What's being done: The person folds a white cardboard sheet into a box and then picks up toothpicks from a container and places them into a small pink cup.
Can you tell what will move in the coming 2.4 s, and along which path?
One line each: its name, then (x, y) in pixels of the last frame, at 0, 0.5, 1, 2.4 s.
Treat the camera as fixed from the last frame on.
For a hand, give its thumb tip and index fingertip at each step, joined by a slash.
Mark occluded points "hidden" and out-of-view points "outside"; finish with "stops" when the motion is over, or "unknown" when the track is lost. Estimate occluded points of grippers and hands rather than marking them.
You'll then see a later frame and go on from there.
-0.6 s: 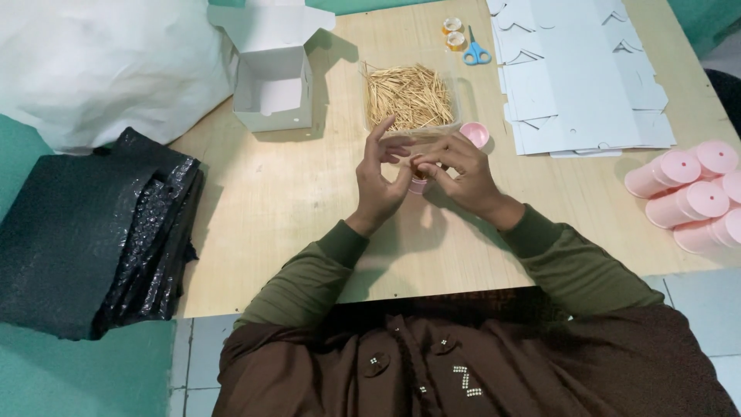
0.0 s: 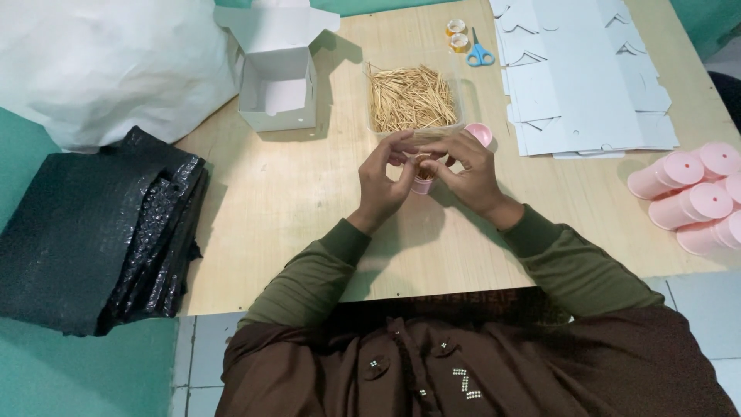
left hand: (414, 158)/(412, 132) (399, 111)/(404, 97) (389, 109)/(399, 97) (401, 87)/(401, 81)
right hand: (418, 161)/(420, 146) (425, 100)/(421, 98) (406, 114)/(418, 114) (399, 91)/(403, 90)

